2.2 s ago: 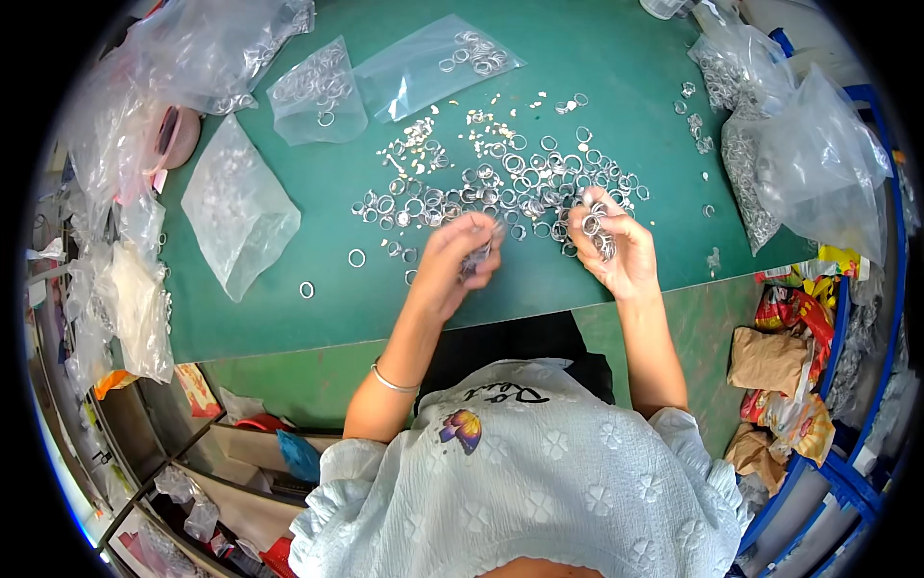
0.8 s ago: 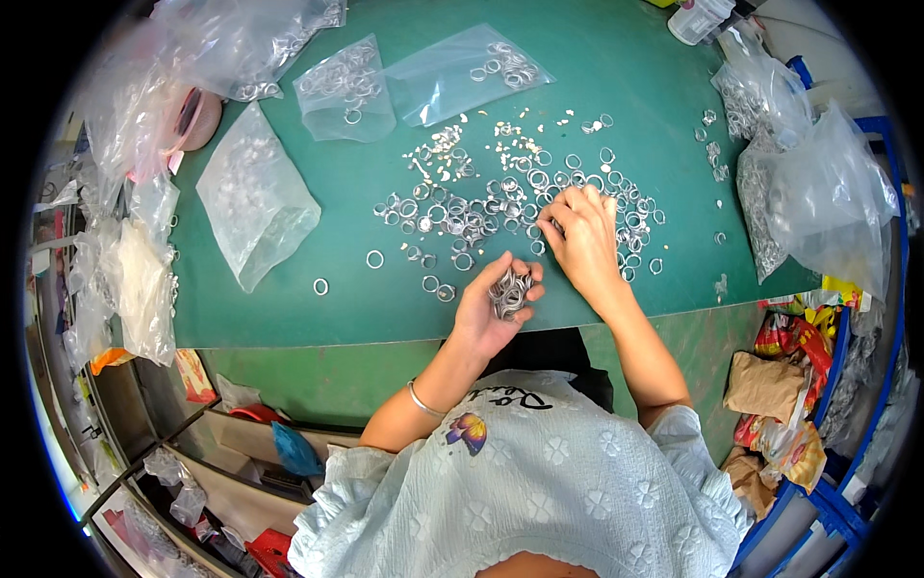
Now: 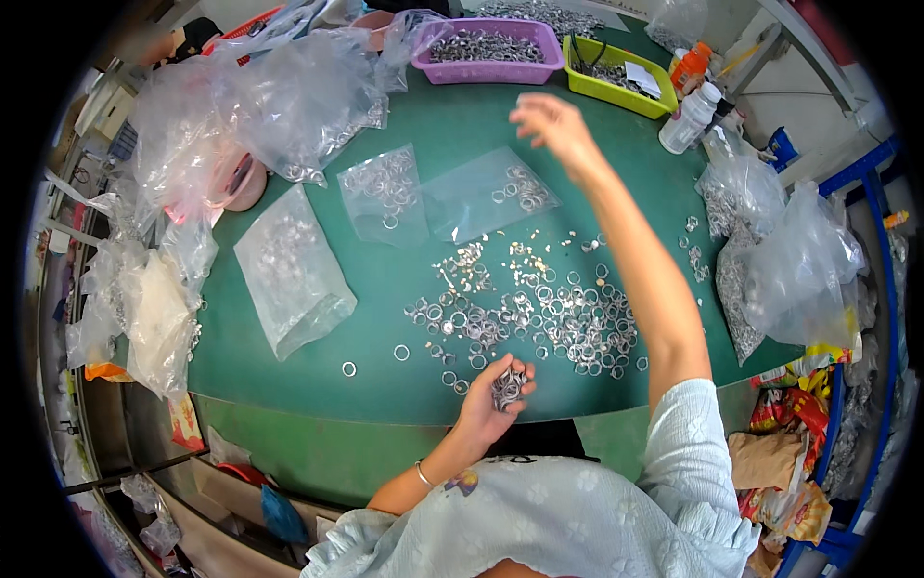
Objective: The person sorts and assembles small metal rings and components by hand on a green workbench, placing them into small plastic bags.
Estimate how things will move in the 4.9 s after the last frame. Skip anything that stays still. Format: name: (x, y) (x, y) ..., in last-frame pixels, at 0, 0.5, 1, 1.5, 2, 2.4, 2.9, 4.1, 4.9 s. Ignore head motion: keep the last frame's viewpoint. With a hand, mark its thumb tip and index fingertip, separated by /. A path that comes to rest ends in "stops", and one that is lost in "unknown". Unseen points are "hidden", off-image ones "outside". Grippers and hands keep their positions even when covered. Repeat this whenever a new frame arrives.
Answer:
clear plastic bag of rings: (488, 194) (492, 184) (504, 189) (503, 210) stops
handful of silver rings: (507, 387) (446, 330) (478, 200) (514, 190) stops
left hand: (505, 354)/(515, 368) (431, 300)/(442, 300) (466, 181)/(480, 179) (469, 250)/(469, 228) (525, 366)/(537, 333) (522, 349)/(531, 330) (515, 336)/(513, 325) (528, 295)/(528, 281) (566, 354)/(572, 333)
right hand: (517, 113)/(516, 103) (460, 226)/(467, 201) (510, 225)/(502, 206) (586, 266)/(586, 240) (583, 303)/(585, 286) (586, 299)/(589, 289) (581, 311)/(581, 300) (632, 298)/(626, 296) (634, 314)/(629, 321)

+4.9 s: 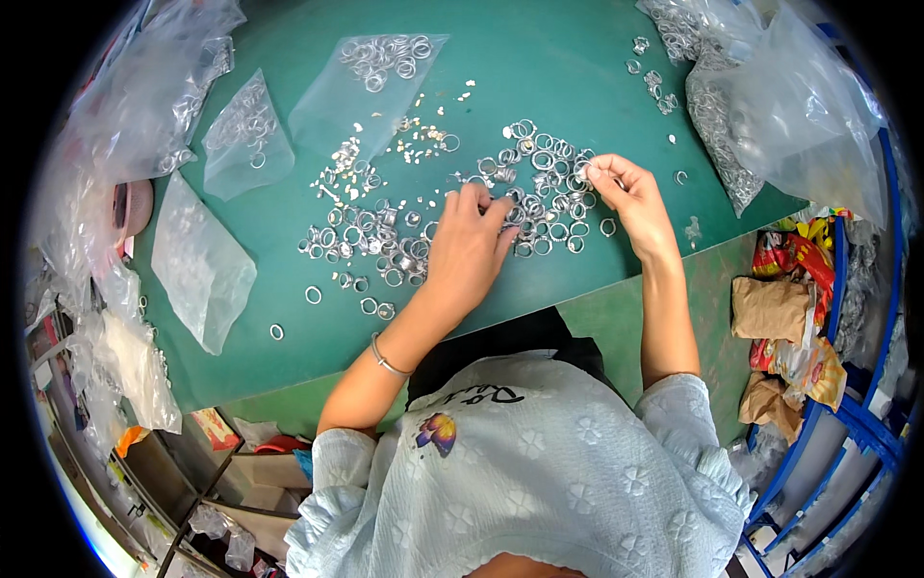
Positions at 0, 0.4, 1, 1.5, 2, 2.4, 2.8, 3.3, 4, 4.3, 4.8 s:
silver ring: hidden (526, 239) (280, 183) (305, 179) (255, 162) hidden hidden hidden hidden hidden hidden
left hand: (507, 233)/(507, 207) (525, 255)/(526, 246) (278, 184)/(297, 185) (302, 181)/(320, 183) (252, 170)/(250, 160) (297, 185)/(293, 173) (515, 224)/(524, 203) (506, 218)/(516, 199) (451, 214)/(459, 184) (512, 265)/(512, 251) (456, 255)/(461, 232)
right hand: (585, 167)/(581, 176) (534, 242)/(524, 244) (545, 223)/(537, 224) (542, 230)/(535, 230) (618, 195)/(604, 199) (561, 190)/(566, 179) (584, 195)/(585, 183) (578, 177)/(586, 177) (614, 200)/(616, 199) (599, 236)/(610, 216) (609, 221)/(616, 204)

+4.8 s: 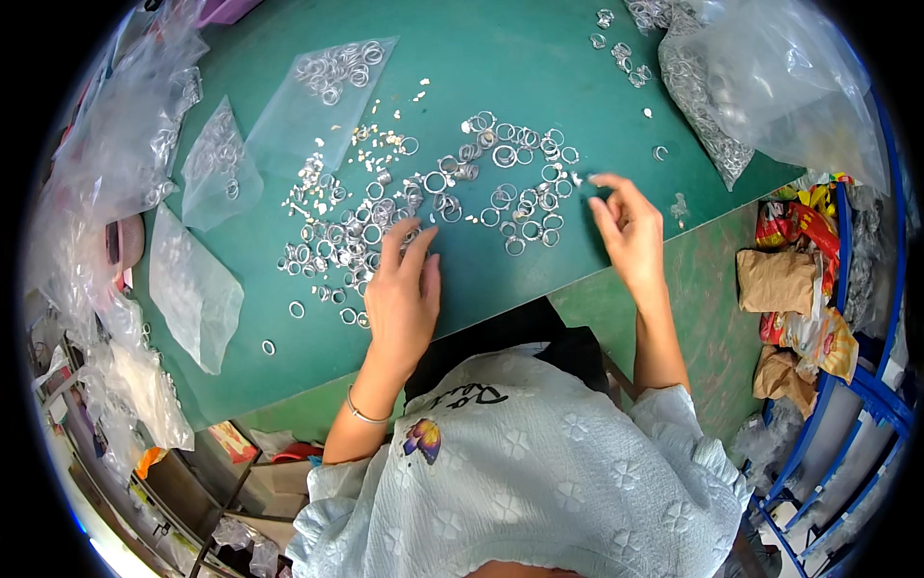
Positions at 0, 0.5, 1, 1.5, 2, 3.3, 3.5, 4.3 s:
large silver ring: (504, 156) (504, 156) (505, 155) (532, 170) (268, 201) hidden hidden hidden
left hand: (427, 258)/(430, 235) (477, 235)/(485, 209) (474, 219)/(477, 205) (487, 231)/(488, 202) (275, 212)/(276, 208) (353, 271)/(336, 249) (384, 295)/(370, 272) (373, 287)/(375, 283)
right hand: (587, 207)/(593, 188) (558, 175)/(563, 149) (513, 173)/(511, 147) (542, 169)/(535, 170) (560, 182)/(551, 173) (414, 199)/(396, 178) (401, 188)/(395, 177) (397, 240)/(394, 233)

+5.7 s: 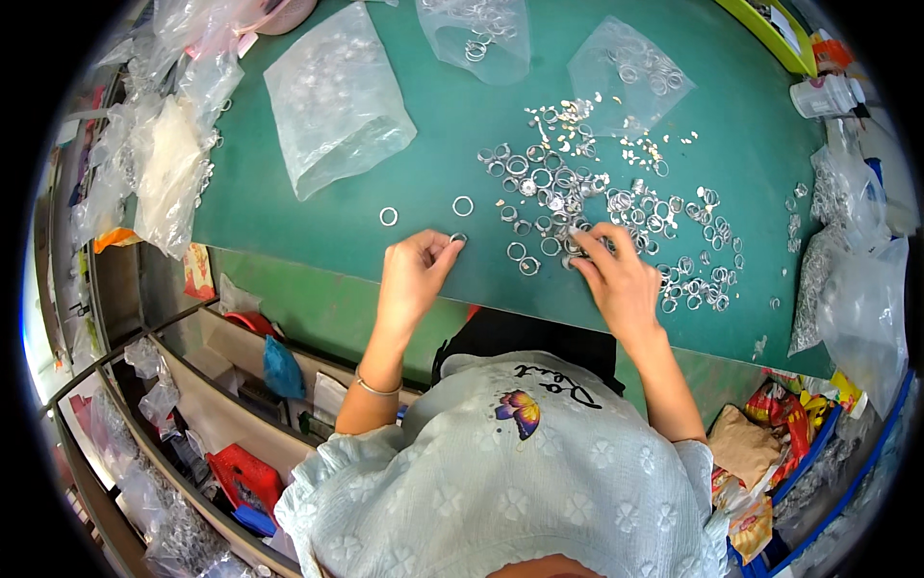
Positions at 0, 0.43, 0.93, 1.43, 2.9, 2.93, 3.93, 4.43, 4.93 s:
silver ring: (458, 238) (492, 245) (580, 261) (492, 200) hidden hidden hidden hidden hidden
left hand: (456, 244)/(449, 248) (490, 248)/(489, 236) (573, 265)/(574, 251) (479, 204)/(473, 195) (583, 355)/(613, 358) (594, 353)/(622, 355) (711, 323)/(727, 326) unknown
right hand: (575, 263)/(577, 239) (623, 247)/(626, 238) (593, 261)/(592, 249) (617, 218)/(621, 213) (499, 260)/(509, 253) (500, 258)/(510, 251) (666, 270)/(677, 258) (707, 295)/(719, 284) (709, 284)/(715, 274)

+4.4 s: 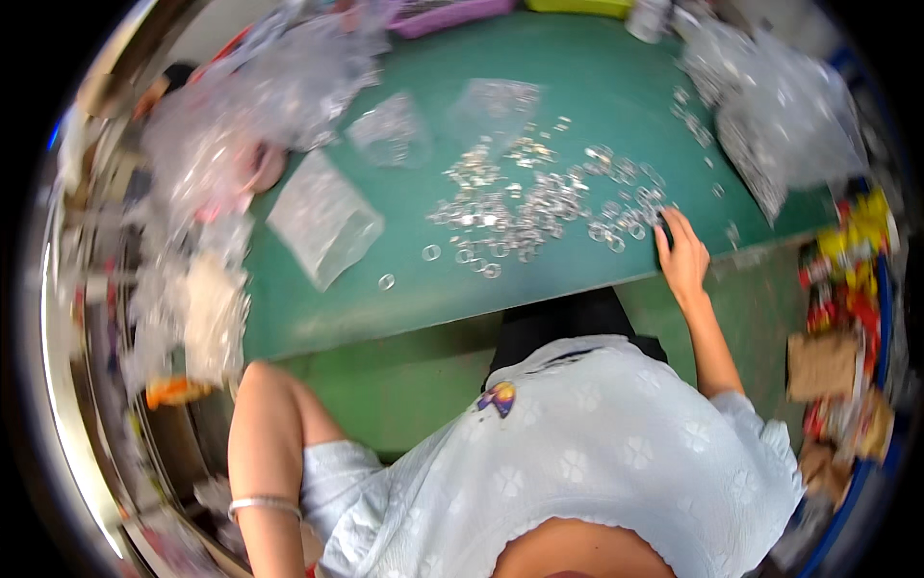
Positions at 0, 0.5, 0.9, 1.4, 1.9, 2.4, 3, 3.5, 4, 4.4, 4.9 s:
ornate silver ring: hidden hidden hidden hidden hidden (593, 265) (626, 241) (635, 238) (676, 159) (671, 142) (665, 123)
left hand: outside (535, 288)/(539, 272) (578, 255)/(577, 241) (562, 249)/(558, 232) (575, 262)/(571, 252) (590, 260)/(592, 256) (611, 246)/(623, 252) (616, 241)/(630, 250) (618, 252)/(621, 243) (567, 236)/(558, 209) (561, 255)/(565, 243)
right hand: (659, 227)/(664, 212) (648, 215)/(647, 204) (641, 202)/(643, 193) (469, 450)/(466, 461) (579, 311)/(566, 303) (629, 243)/(634, 227) (628, 255)/(622, 231) (633, 251)/(631, 224) (675, 175)/(677, 156) (653, 151)/(654, 134) (617, 204)/(618, 195)

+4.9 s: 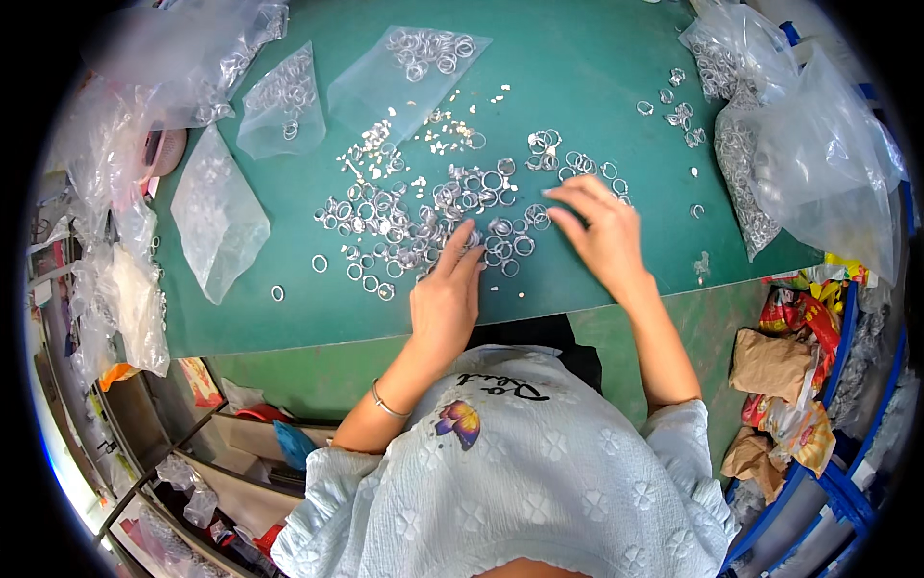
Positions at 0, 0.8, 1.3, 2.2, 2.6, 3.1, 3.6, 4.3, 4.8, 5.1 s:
silver ring with flat setting: hidden hidden hidden (484, 223) (393, 243) (255, 251) (224, 238) hidden hidden hidden
left hand: (473, 269)/(479, 254) (471, 204)/(470, 196) (431, 230)/(433, 221) (475, 239)/(473, 232) (388, 250)/(388, 241) (253, 252)/(255, 251) (231, 232)/(228, 228) (344, 244)/(331, 230) (371, 265)/(360, 250) (422, 266)/(412, 251)
right hand: (555, 209)/(559, 197) (541, 209)/(543, 201) (542, 212)/(544, 203) (494, 225)/(488, 219) (470, 250)/(455, 238) (495, 260)/(484, 251) (498, 251)/(488, 240) (408, 175)/(407, 166) (541, 213)/(533, 199) (612, 198)/(611, 187)

